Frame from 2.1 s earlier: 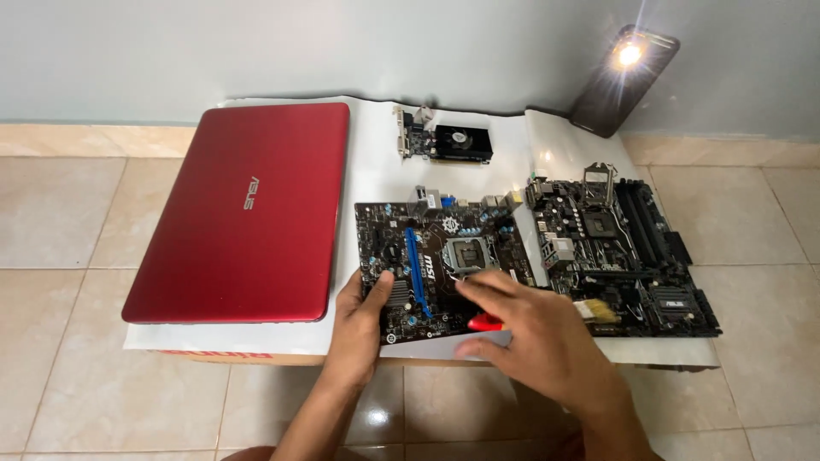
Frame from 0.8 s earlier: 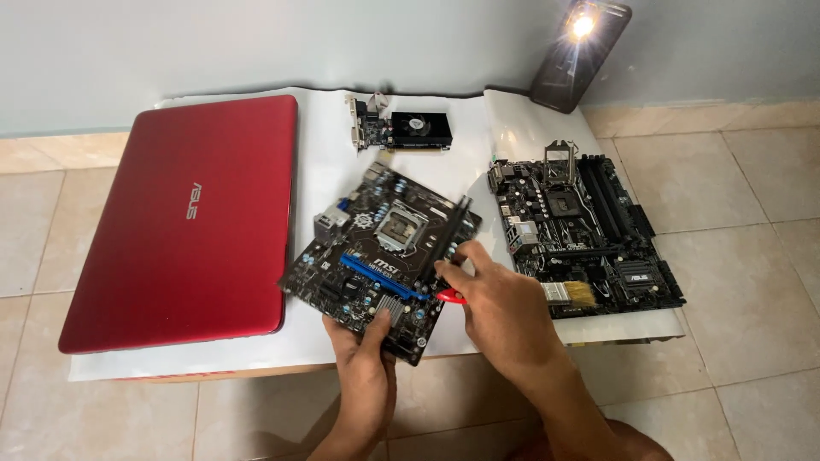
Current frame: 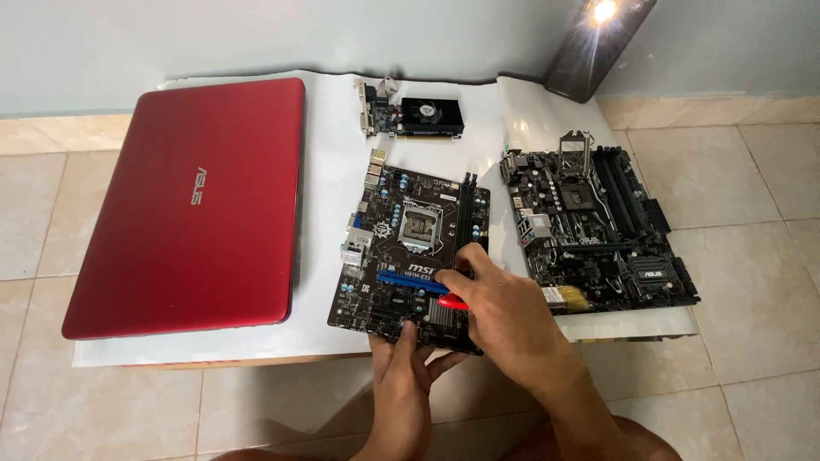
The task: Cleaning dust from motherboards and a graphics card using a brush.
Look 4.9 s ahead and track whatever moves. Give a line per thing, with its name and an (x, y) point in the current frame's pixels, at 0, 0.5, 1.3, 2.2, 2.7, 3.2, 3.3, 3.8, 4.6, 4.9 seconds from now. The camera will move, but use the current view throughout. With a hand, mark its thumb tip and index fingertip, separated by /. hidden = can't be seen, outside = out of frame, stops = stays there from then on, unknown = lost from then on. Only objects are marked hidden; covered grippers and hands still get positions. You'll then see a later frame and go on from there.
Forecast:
MSI motherboard with blue slot: (410, 255) (406, 249) (414, 232) (412, 229) (411, 230) (414, 232) (413, 232) (411, 231) (411, 233) (416, 237)
paintbrush with red-tipped handle: (516, 301) (511, 290) (517, 272) (501, 253) (502, 253) (500, 254) (497, 255) (499, 246) (484, 230) (483, 217)
left hand: (408, 329)/(401, 295) (419, 323)/(409, 294) (412, 357)/(428, 310) (413, 229)/(412, 212) (390, 221)/(399, 213) (401, 230)/(405, 218) (409, 235)/(406, 219) (418, 239)/(404, 221) (404, 284)/(401, 273) (415, 317)/(406, 294)
right hand: (478, 299)/(447, 273) (477, 289)/(445, 261) (475, 281)/(447, 246) (447, 258)/(431, 231) (447, 257)/(431, 232) (447, 253)/(429, 221) (445, 256)/(428, 220) (445, 241)/(430, 208) (427, 222)/(425, 204) (431, 199)/(434, 189)

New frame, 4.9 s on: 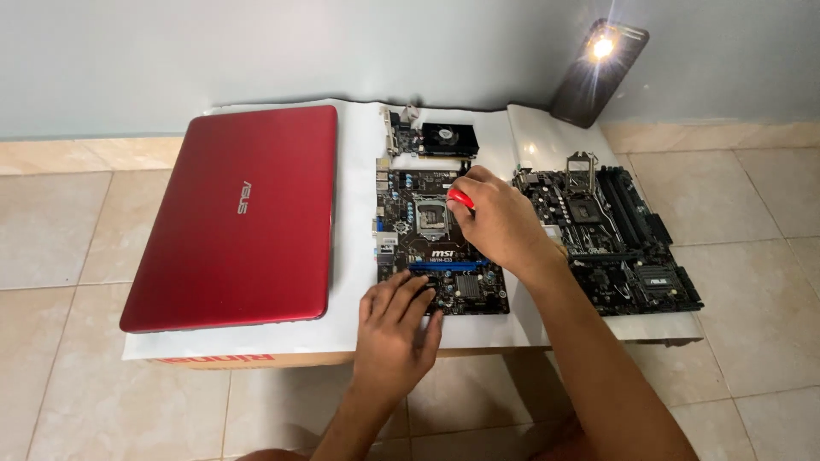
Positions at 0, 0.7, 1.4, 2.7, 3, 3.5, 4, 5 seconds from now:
paintbrush with red-tipped handle: (501, 222) (468, 151) (496, 125) (475, 216) (464, 170) (426, 184) (419, 198) (477, 167)
left hand: (440, 313)/(431, 291) (441, 314)/(432, 293) (442, 312)/(435, 291) (455, 318)/(440, 288) (454, 319)/(440, 288) (454, 318)/(441, 287) (448, 312)/(436, 291) (448, 309)/(436, 291)
right hand: (453, 205)/(456, 197) (455, 164)/(450, 158) (470, 122)/(471, 125) (474, 207)/(470, 211) (471, 177)/(464, 173) (426, 176)/(424, 176) (424, 179)/(420, 175) (477, 169)/(476, 168)

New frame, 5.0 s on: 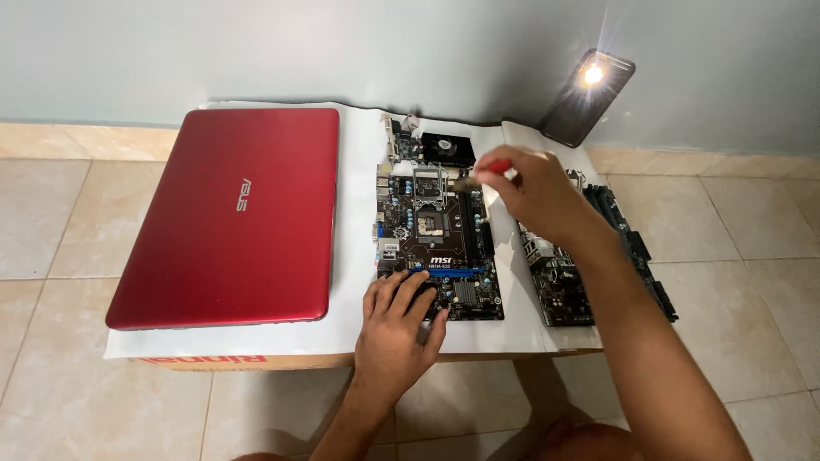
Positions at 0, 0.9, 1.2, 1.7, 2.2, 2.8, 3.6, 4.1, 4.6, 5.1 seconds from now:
paintbrush with red-tipped handle: (480, 175) (506, 171) (498, 179) (509, 209) (563, 245) (602, 288) (531, 266) (463, 274) (490, 270) (483, 268)
left hand: (444, 312)/(432, 294) (442, 314)/(431, 294) (442, 314)/(430, 294) (442, 312)/(430, 292) (441, 313)/(429, 292) (440, 315)/(429, 293) (412, 323)/(404, 307) (405, 317)/(405, 310) stops
right hand: (481, 178)/(479, 177) (511, 166)/(510, 164) (507, 175)/(501, 171) (508, 207)/(510, 207) (563, 216)/(555, 225) (541, 237)/(562, 246) (536, 251)/(532, 253) (485, 267)/(474, 261) (512, 260)/(502, 256) (510, 265)/(494, 259)

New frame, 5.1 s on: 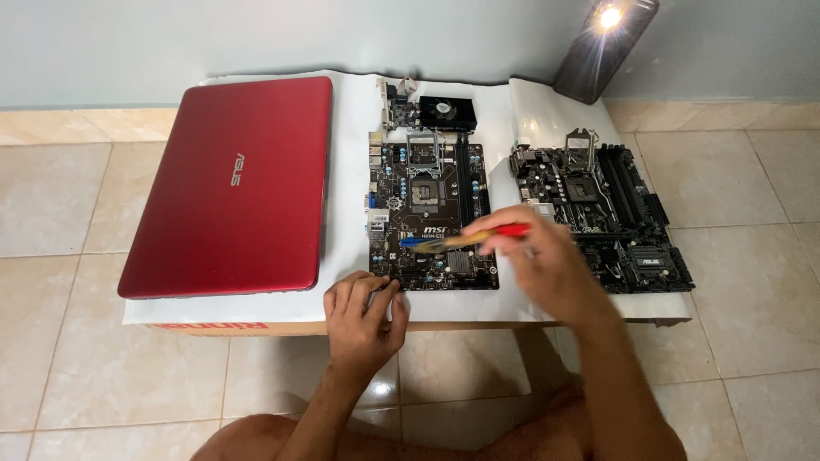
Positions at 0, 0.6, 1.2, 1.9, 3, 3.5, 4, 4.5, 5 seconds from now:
paintbrush with red-tipped handle: (470, 238) (506, 232) (473, 240) (454, 235) (493, 192) (481, 193) (485, 189) (509, 175) (498, 194)
left hand: (397, 292)/(399, 285) (391, 287)/(396, 284) (386, 286)/(391, 286) (386, 286)/(389, 283) (388, 231)/(378, 208) (398, 228)/(387, 210) (380, 236)/(380, 215) stops
right hand: (497, 234)/(481, 228) (524, 230)/(517, 225) (496, 237)/(483, 228) (482, 225)/(470, 222) (509, 196)/(508, 186) (503, 195)/(496, 184) (510, 187)/(515, 174) (531, 179)/(536, 164) (519, 194)/(503, 186)

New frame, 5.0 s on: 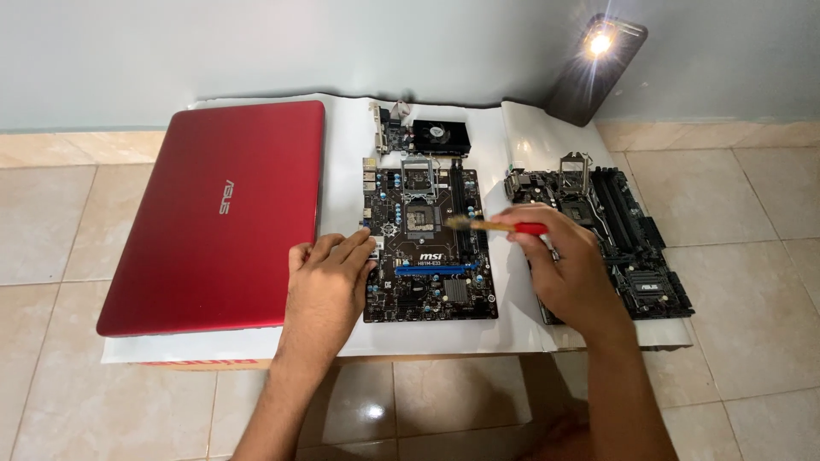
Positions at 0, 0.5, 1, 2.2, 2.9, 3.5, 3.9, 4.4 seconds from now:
paintbrush with red-tipped handle: (495, 227) (475, 225) (476, 249) (420, 192) (402, 175) (345, 154) (480, 163) (503, 192)
right hand: (515, 227)/(499, 218) (495, 235)/(476, 222) (499, 259)/(475, 250) (447, 192)/(427, 179) (407, 161)/(405, 156) (341, 144)/(338, 137) (499, 164)/(497, 142) (517, 197)/(514, 178)

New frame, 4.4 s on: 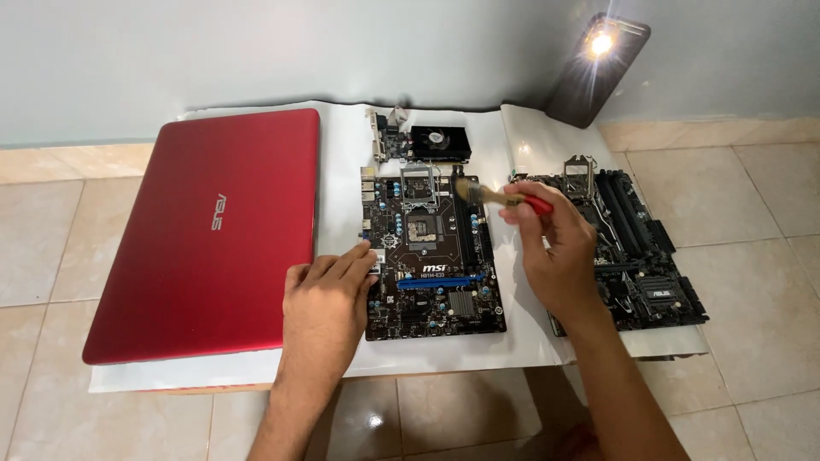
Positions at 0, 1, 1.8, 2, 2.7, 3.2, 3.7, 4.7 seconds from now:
paintbrush with red-tipped handle: (505, 199) (525, 235) (520, 237) (517, 256) (479, 264) (466, 282) (422, 298) (434, 309)
right hand: (519, 204)/(515, 185) (536, 235)/(531, 224) (525, 241)/(530, 226) (523, 249)/(516, 244) (511, 258)/(488, 244) (499, 285)/(488, 266) (451, 299)/(437, 287) (457, 309)/(444, 294)

